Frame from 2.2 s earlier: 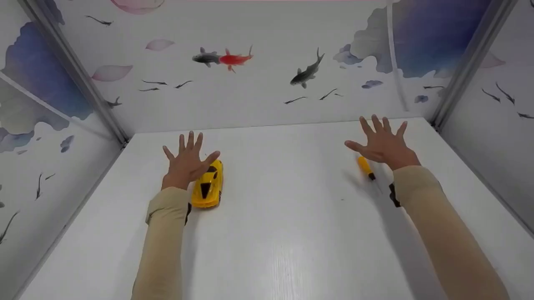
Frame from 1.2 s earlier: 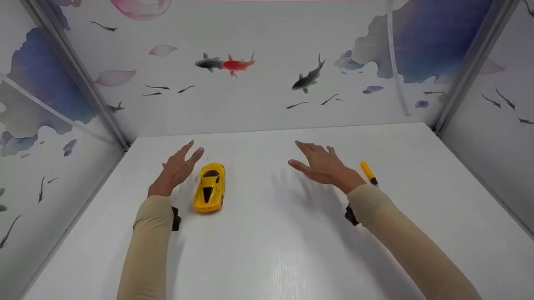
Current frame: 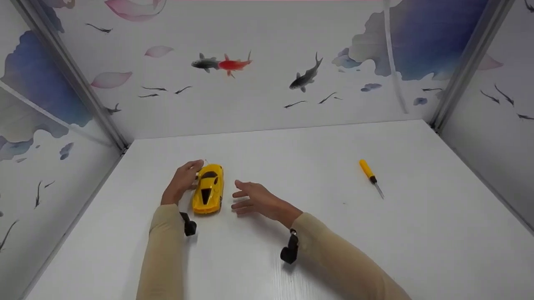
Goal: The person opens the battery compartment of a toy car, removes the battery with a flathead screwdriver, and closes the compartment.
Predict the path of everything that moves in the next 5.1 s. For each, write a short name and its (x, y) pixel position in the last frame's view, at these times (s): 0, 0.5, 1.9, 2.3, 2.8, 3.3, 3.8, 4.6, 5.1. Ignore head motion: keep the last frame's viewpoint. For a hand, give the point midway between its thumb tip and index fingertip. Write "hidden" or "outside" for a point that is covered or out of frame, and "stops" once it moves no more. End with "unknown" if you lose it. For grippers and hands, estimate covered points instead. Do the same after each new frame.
yellow toy car: (209, 189) (208, 190) (217, 189) (228, 184) (237, 178) (244, 171) (261, 162) (289, 156) (292, 157)
left hand: (207, 162) (205, 167) (209, 165) (217, 160) (218, 159) (222, 158) (236, 157) (263, 157) (270, 158)
right hand: (241, 185) (232, 191) (236, 197) (249, 191) (262, 188) (275, 177) (300, 160) (328, 148) (330, 148)

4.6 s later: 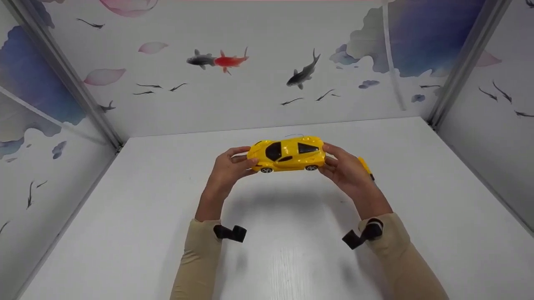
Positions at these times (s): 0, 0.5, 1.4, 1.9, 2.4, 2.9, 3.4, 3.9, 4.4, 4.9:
yellow toy car: (286, 155) (289, 156) (291, 151) stops

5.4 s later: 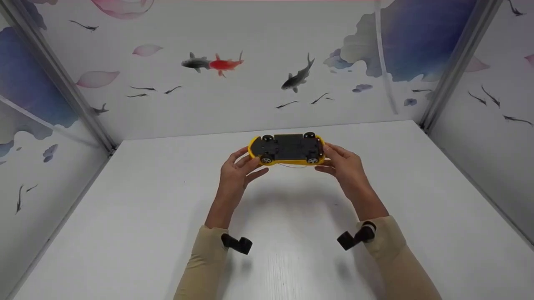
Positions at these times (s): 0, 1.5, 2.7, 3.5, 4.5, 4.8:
yellow toy car: (286, 149) (281, 154) (277, 159) (284, 168) (287, 182) (287, 187)
black battery cover: (289, 147) (283, 151) (278, 158) (284, 166) (287, 181) (287, 186)
left hand: (258, 153) (259, 150) (261, 153) (268, 157) (276, 171) (277, 175)
right hand: (325, 146) (314, 155) (301, 165) (300, 163) (304, 171) (303, 175)

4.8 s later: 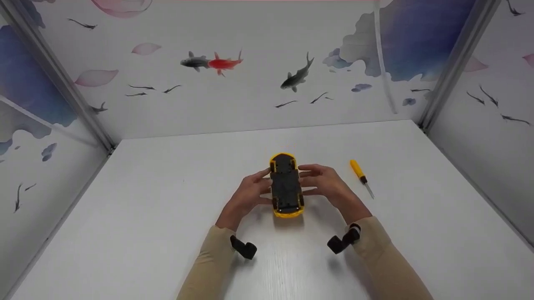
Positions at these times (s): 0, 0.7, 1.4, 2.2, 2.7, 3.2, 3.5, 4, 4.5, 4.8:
yellow toy car: (286, 186) (285, 192) (288, 194) stops
left hand: (276, 174) (276, 182) (278, 183) (278, 185) stops
right hand: (302, 174) (301, 180) (299, 183) (297, 186) (296, 187) (297, 186) (295, 185) (297, 182) (298, 178) (302, 171)

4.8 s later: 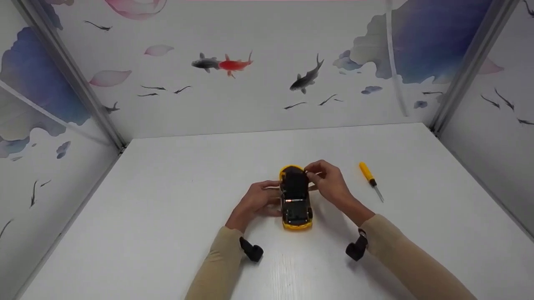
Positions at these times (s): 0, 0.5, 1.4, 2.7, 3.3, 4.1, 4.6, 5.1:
yellow-handled screwdriver: (371, 181) (371, 181) hidden (371, 178) (370, 177) (352, 167) (336, 165) (323, 167)
black battery cover: (296, 184) (314, 172) (335, 180) (331, 183) stops
right hand: (311, 173) (328, 163) (346, 172) (367, 166) (367, 169) (354, 151) (341, 150) (331, 156)

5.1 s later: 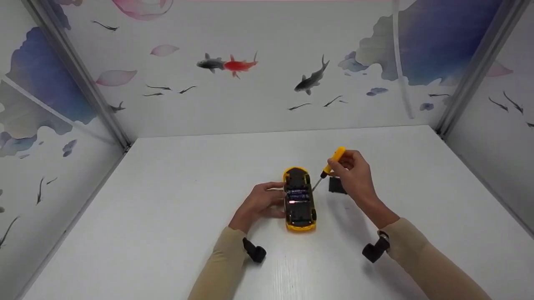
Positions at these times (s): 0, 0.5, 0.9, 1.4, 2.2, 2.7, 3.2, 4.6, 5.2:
right hand: (335, 158) (329, 162) (330, 163) (325, 167) (336, 167) (344, 172) (337, 166) (322, 167) (323, 155)

